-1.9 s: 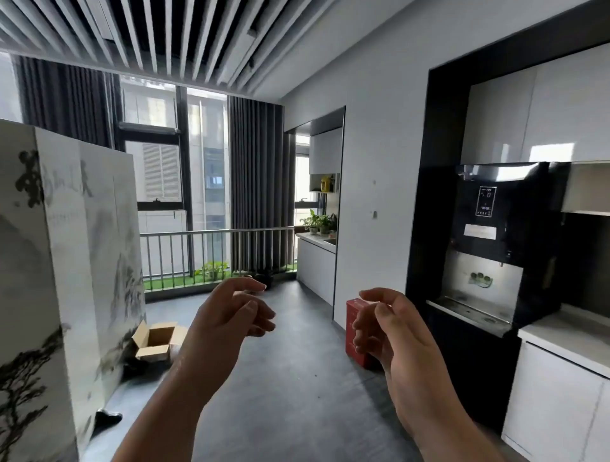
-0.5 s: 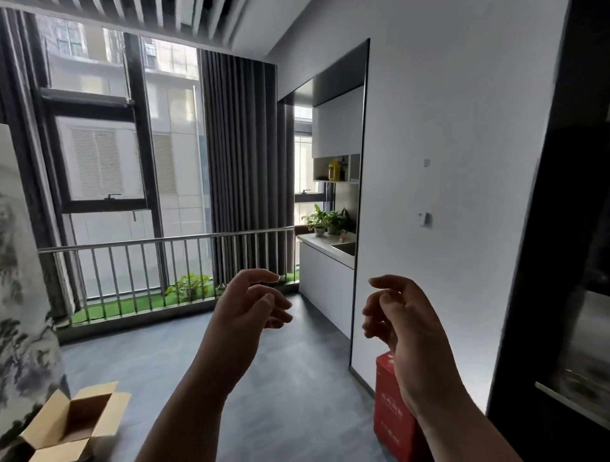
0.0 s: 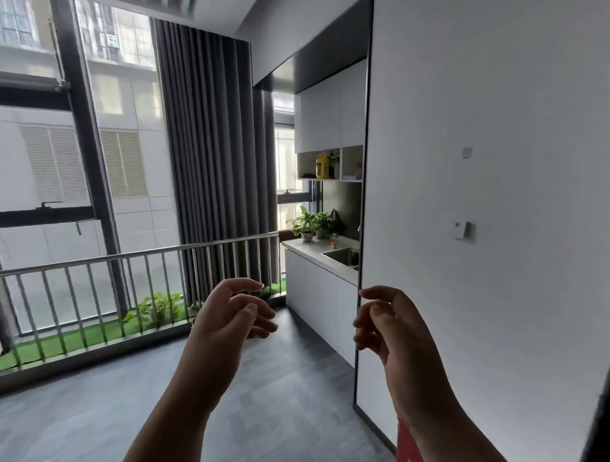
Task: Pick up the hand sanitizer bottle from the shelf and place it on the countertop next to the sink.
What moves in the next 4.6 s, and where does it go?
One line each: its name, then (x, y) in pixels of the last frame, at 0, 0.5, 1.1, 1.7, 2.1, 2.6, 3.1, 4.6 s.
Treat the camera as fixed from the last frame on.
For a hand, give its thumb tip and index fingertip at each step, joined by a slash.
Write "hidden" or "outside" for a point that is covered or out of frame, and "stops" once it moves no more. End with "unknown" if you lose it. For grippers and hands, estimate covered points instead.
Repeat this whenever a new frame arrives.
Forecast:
green pump hand sanitizer bottle: hidden hidden (398, 171) (398, 171) (398, 171) (398, 171) (398, 171) (365, 177)
left hand: (248, 309)/(263, 292) (286, 237)/(293, 229) (275, 219)/(280, 215) (308, 205)/(311, 200) (331, 188)/(334, 185) (354, 175)/(355, 171) (383, 170)/(385, 165) (360, 176)/(365, 173)
right hand: (374, 312)/(357, 297) (338, 233)/(332, 230) (303, 219)/(300, 218) (323, 205)/(322, 203) (342, 189)/(344, 187) (362, 178)/(360, 174) (389, 173)/(398, 169) (361, 178)/(366, 173)

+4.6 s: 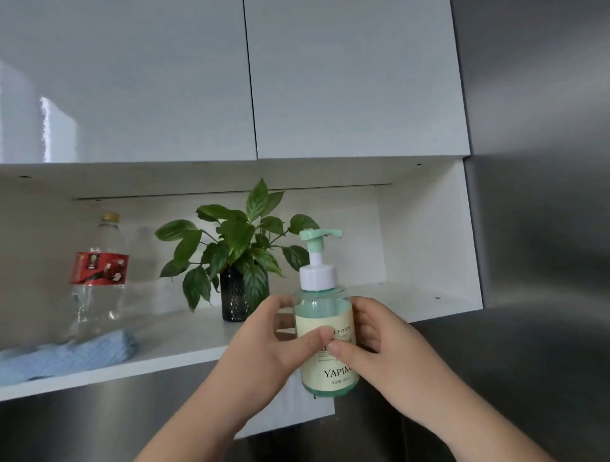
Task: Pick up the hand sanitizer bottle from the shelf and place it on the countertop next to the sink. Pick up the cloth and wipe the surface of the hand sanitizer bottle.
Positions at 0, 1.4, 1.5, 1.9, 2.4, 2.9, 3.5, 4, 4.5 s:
green pump hand sanitizer bottle: (325, 329) outside outside outside outside outside stops
light blue cloth: (65, 357) (65, 357) (65, 357) (65, 357) (65, 357) (65, 357) (65, 357) (65, 357) (84, 367)

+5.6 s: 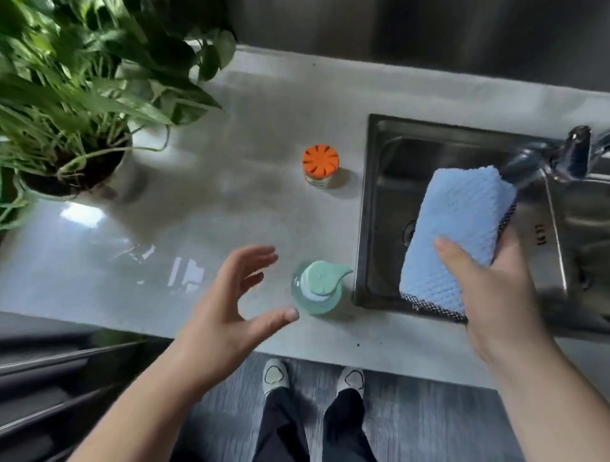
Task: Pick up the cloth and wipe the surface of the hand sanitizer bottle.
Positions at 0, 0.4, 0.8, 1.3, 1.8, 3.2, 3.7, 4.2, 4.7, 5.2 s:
green pump hand sanitizer bottle: (318, 286) (318, 286) (304, 289) (314, 289) (317, 286) hidden hidden hidden hidden hidden
light blue cloth: (457, 240) (404, 265) (390, 273) (374, 283) (376, 285) hidden hidden hidden hidden hidden
left hand: (302, 318)/(279, 253) (336, 326)/(303, 250) (316, 309)/(313, 271) (336, 316)/(318, 263) (340, 316)/(320, 260) unknown
right hand: (436, 234)/(463, 212) (405, 257)/(409, 238) unknown

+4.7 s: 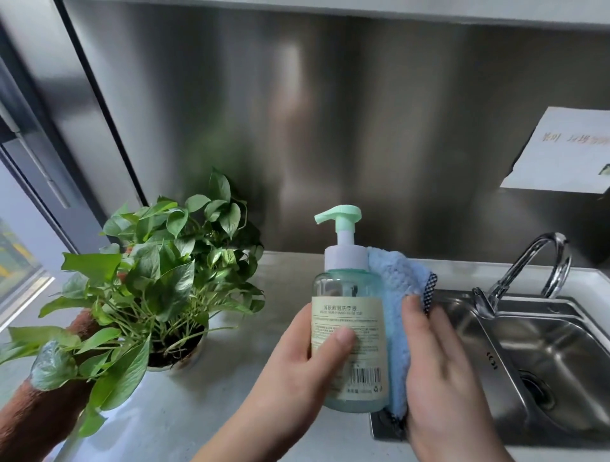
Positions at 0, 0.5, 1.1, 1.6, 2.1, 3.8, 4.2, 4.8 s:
green pump hand sanitizer bottle: (349, 322) (338, 308) (377, 333) (413, 321) (372, 321) hidden (357, 382) (382, 312)
light blue cloth: (400, 310) (371, 287) (423, 306) (453, 308) (416, 315) hidden (422, 356) (415, 379)
left hand: (357, 342)/(359, 311) (375, 325)/(343, 287) (403, 358)/(377, 299) (392, 331)/(375, 291) (404, 348)/(369, 296) unknown
right hand: (413, 302)/(394, 291) (371, 314)/(374, 263) (421, 307)/(411, 328) (463, 304)/(437, 286) (418, 331)/(418, 284) unknown

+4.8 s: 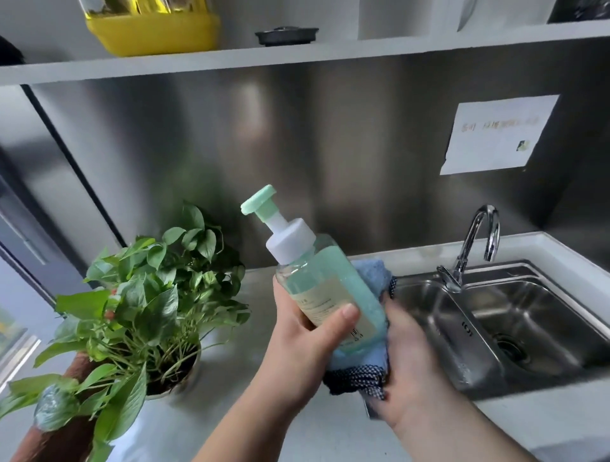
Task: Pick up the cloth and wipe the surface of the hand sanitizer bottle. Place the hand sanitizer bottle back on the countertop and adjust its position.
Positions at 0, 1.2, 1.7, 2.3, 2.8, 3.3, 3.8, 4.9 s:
green pump hand sanitizer bottle: (322, 284) (303, 352) (306, 347) (329, 343) (337, 335) (338, 324) (339, 321) (324, 282)
light blue cloth: (368, 338) (353, 424) (324, 425) (343, 398) (343, 398) (343, 398) hidden hidden
left hand: (354, 319)/(325, 272) (322, 382)/(296, 336) (323, 372)/(306, 337) (335, 358)/(326, 332) (333, 356)/(332, 321) (355, 337)/(337, 313) (353, 330)/(338, 306) (326, 279)/(323, 269)
right hand: (371, 287)/(330, 285) (341, 383)/(328, 372) (335, 434)/(315, 417) (349, 354)/(342, 329) (344, 350)/(340, 315) (345, 344)/(345, 318) (344, 334)/(334, 304) (319, 291)/(321, 272)

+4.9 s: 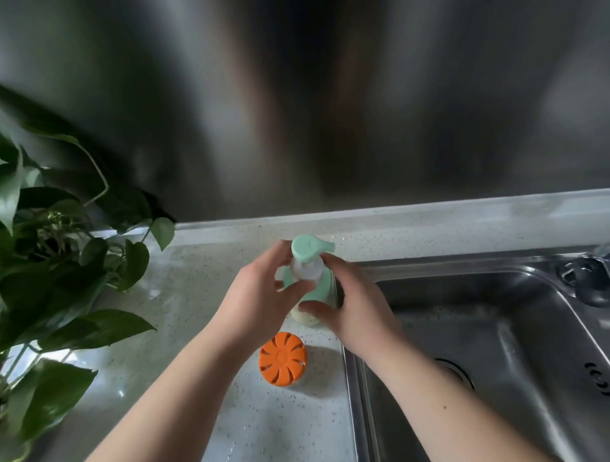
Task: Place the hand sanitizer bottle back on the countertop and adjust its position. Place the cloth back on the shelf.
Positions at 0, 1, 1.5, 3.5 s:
left hand: (314, 280)/(310, 253) (319, 295)/(307, 246) (319, 300)/(303, 257) unknown
right hand: (297, 302)/(308, 256) (309, 308)/(324, 250) (313, 304)/(320, 258) unknown

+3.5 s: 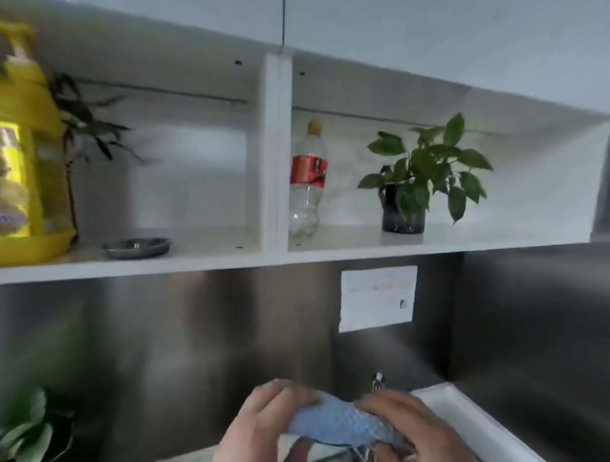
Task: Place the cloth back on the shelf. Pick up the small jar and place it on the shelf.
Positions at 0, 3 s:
light blue cloth: (338, 421) (362, 239)

